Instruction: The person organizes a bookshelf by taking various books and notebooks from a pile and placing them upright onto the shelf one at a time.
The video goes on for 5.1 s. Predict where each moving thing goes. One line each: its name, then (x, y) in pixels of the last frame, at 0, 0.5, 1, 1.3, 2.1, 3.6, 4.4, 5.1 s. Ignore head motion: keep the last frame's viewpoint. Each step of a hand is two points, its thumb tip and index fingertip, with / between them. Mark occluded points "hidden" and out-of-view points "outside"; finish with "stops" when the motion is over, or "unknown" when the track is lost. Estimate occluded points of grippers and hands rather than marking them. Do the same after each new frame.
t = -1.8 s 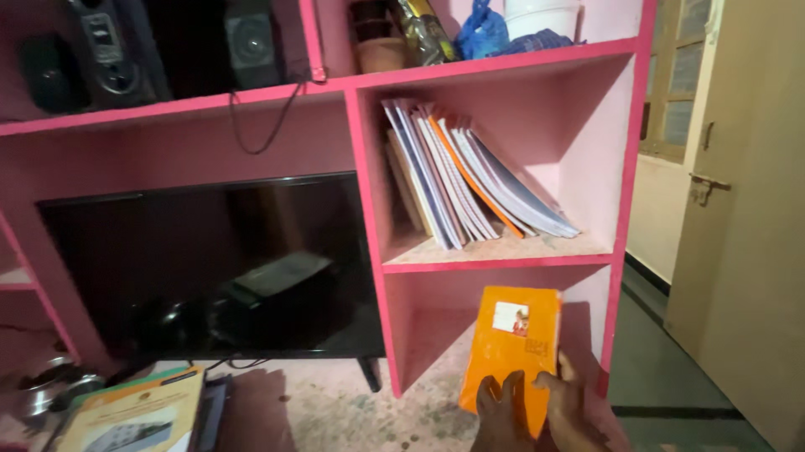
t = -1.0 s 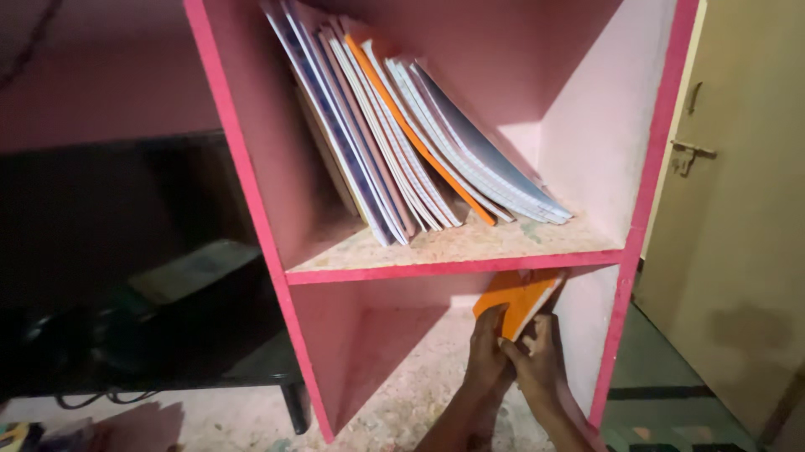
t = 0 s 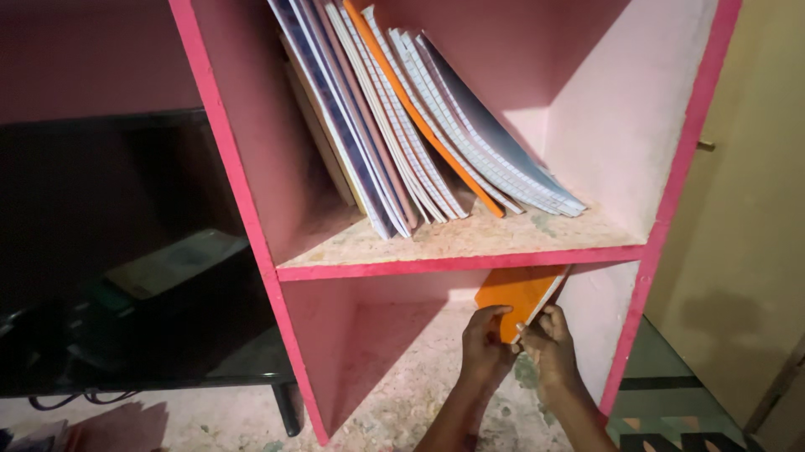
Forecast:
orange-covered notebook with white label: (518, 294) (521, 308) (544, 324) stops
yellow notebook with building picture: outside outside outside outside outside (470, 376) (515, 298) (520, 297)
left hand: (520, 339)/(511, 310) (520, 349)/(509, 322) (465, 391)/(461, 352) (279, 429)/(279, 384) outside outside/(422, 419) (508, 356)/(486, 320) (509, 365)/(500, 328)
right hand: (520, 326)/(530, 309) (526, 347)/(531, 317) (525, 372)/(545, 351) (364, 423)/(362, 400) outside (461, 444)/(482, 403) (495, 357)/(528, 310) (522, 356)/(545, 307)

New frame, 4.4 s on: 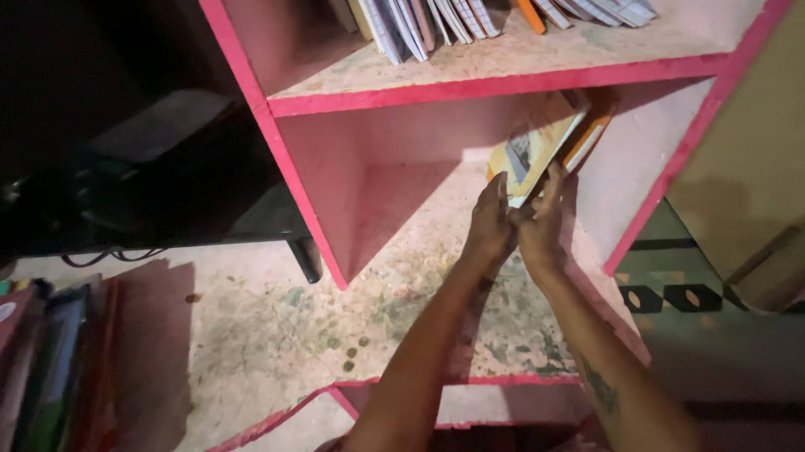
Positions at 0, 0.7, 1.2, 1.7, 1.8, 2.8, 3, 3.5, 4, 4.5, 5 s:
maroon English textbook: (15, 339) (15, 339) (15, 339) (15, 339) (15, 339) (15, 339) (15, 339) (39, 334) (67, 332) (81, 328) (64, 326)
left hand: (523, 206)/(502, 172) (522, 218)/(516, 181) (520, 212)/(512, 176) (532, 211)/(517, 176) (533, 210)/(514, 175) (250, 266)/(259, 219) (76, 303)/(54, 265) outside outside (20, 372)/outside outside
right hand: (509, 209)/(549, 159) (539, 203)/(571, 149) (538, 200)/(570, 153) (538, 198)/(578, 160) (536, 198)/(579, 160) (319, 242)/(332, 203) (161, 298)/(173, 266) outside/(9, 348) (20, 370)/(49, 300) (46, 367)/(52, 296) (9, 374)/(21, 315)

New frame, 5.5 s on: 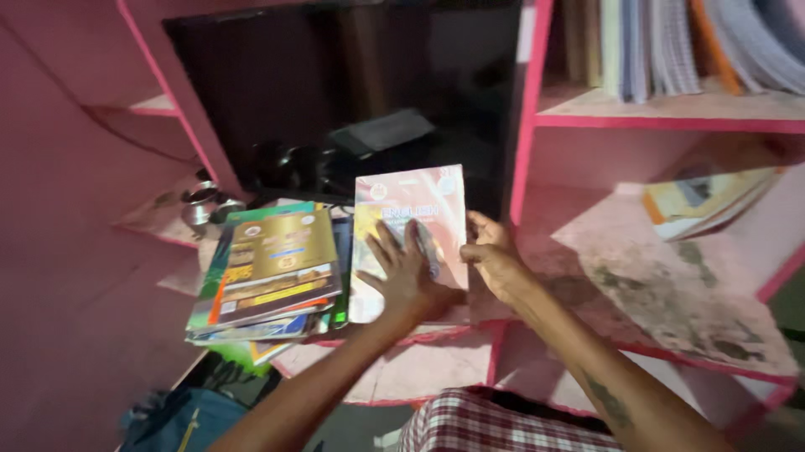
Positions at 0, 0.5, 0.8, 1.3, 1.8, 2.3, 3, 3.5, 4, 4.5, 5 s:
maroon English textbook: (409, 245) (542, 266) (595, 254) (642, 194) (662, 201) (696, 193) (697, 201) (697, 193) stops
gold textbook: (277, 261) (277, 261) (277, 261) (277, 261) (277, 261) (277, 261) (277, 261) (277, 261) (277, 261) (296, 262) (345, 260)
left hand: (465, 301)/(405, 224) (653, 322)/(563, 253) (696, 328)/(636, 250) (703, 266)/(659, 214) (683, 205)/(688, 182) (685, 231)/(691, 195) (703, 231)/(694, 192) (656, 222)/(658, 203) (441, 237)/(444, 214) (274, 268)/(233, 253) (356, 287)/(319, 254)
right hand: (461, 253)/(456, 212) (611, 275)/(606, 246) (685, 271)/(691, 250) (666, 243)/(678, 219) (675, 235)/(699, 207) (703, 225)/(725, 200) (710, 223)/(742, 210) (644, 242)/(651, 220) (459, 240)/(459, 224) (328, 262)/(336, 248) (370, 258)/(370, 234)

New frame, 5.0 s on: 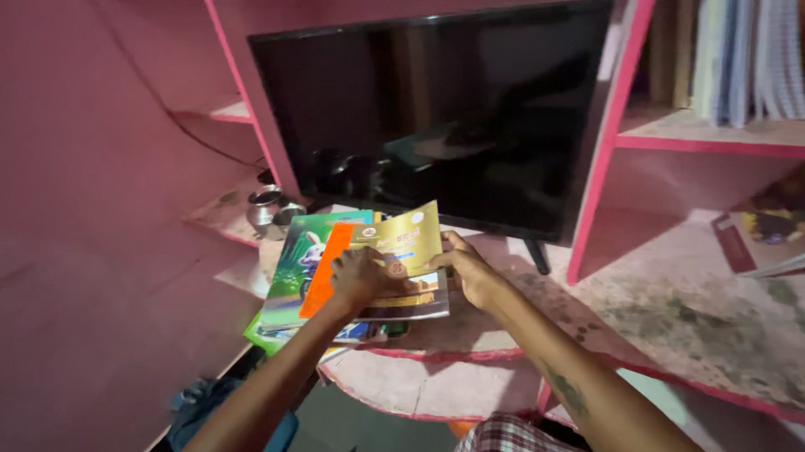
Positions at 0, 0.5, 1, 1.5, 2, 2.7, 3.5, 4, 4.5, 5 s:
gold textbook: (396, 264) (529, 262) (700, 272) (794, 242) outside outside outside outside stops
bright orange book with two figures: (327, 270) (327, 270) (327, 270) (327, 270) (327, 270) (327, 270) (327, 270) (327, 270) (525, 300) (512, 313)
left hand: (412, 292)/(376, 256) (601, 333)/(539, 253) (738, 385)/(709, 295) (776, 298)/(781, 264) (783, 271)/(768, 238) (758, 252)/(759, 252) (779, 257)/(774, 231) (634, 274)/(644, 256) (474, 319)/(442, 282) (459, 318)/(447, 310)
right hand: (429, 266)/(429, 241) (591, 285)/(593, 237) (739, 317)/(761, 285) (763, 286)/outside (777, 271)/outside outside outside (668, 283)/(668, 275) (501, 293)/(506, 285) (505, 300)/(504, 297)

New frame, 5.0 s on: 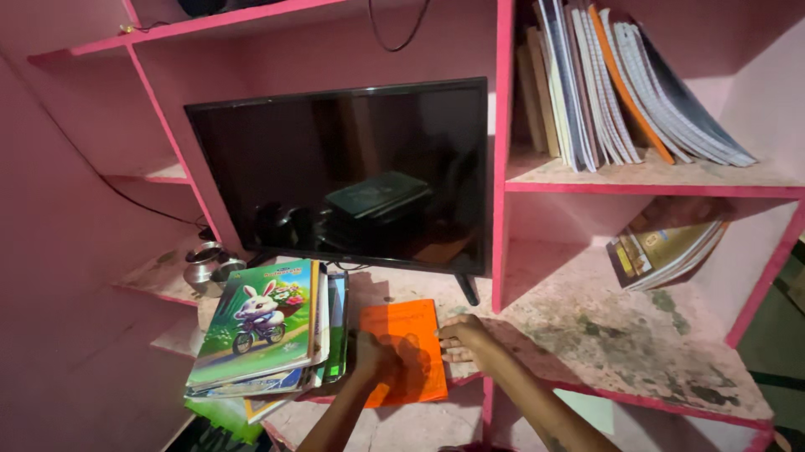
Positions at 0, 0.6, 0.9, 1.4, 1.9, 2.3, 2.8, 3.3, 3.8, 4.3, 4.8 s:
bright orange book with two figures: (402, 352) (470, 315) (546, 304) (651, 260) (670, 234) stops
left hand: (400, 357)/(390, 351) (440, 297)/(430, 302) (508, 277)/(504, 280) (626, 310)/(607, 278) (651, 271)/(648, 259) (652, 279)/(651, 257) (653, 283)/(647, 261) (654, 283)/(641, 256) (654, 273)/(636, 255) (641, 280)/(636, 258) (649, 287)/(633, 257)
right hand: (440, 334)/(441, 332) (503, 323)/(513, 291) (563, 325)/(565, 310) (645, 295)/(659, 288) (673, 264)/(688, 251) (671, 262)/(698, 235) (675, 265)/(700, 257) (673, 266)/(699, 260) (672, 269)/(697, 261) (669, 266)/(689, 251) (673, 270)/(702, 264)

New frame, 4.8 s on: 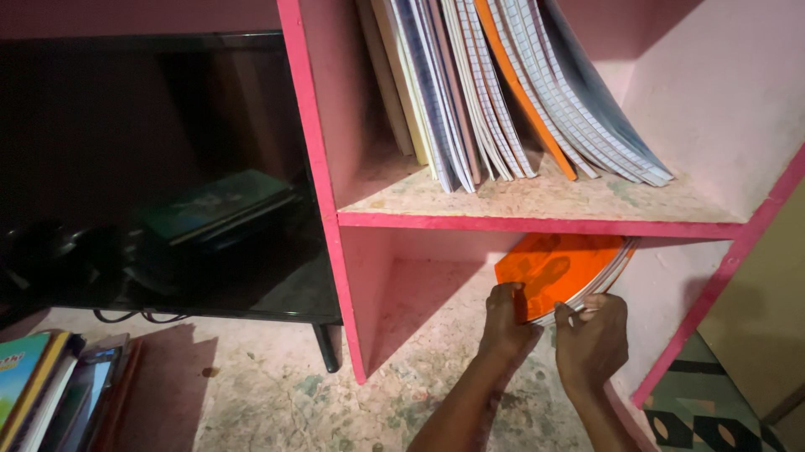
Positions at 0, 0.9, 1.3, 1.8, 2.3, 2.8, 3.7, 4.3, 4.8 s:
green notebook with rabbit cover: (18, 379) (18, 379) (18, 379) (18, 379) (18, 379) (78, 380) (109, 354) (375, 325) (517, 299)
left hand: (534, 325)/(517, 287) (545, 320)/(542, 298) (567, 323)/(533, 284) (554, 319)/(533, 287) (361, 368)/(380, 334) outside outside (246, 430)/(201, 364) outside/(464, 389)
right hand: (558, 309)/(589, 303) (573, 310)/(588, 292) (570, 314)/(597, 298) (558, 309)/(576, 299) (403, 351)/(405, 334) (102, 425)/(112, 403) outside/(45, 421) (342, 441)/(349, 395) (517, 350)/(539, 336)

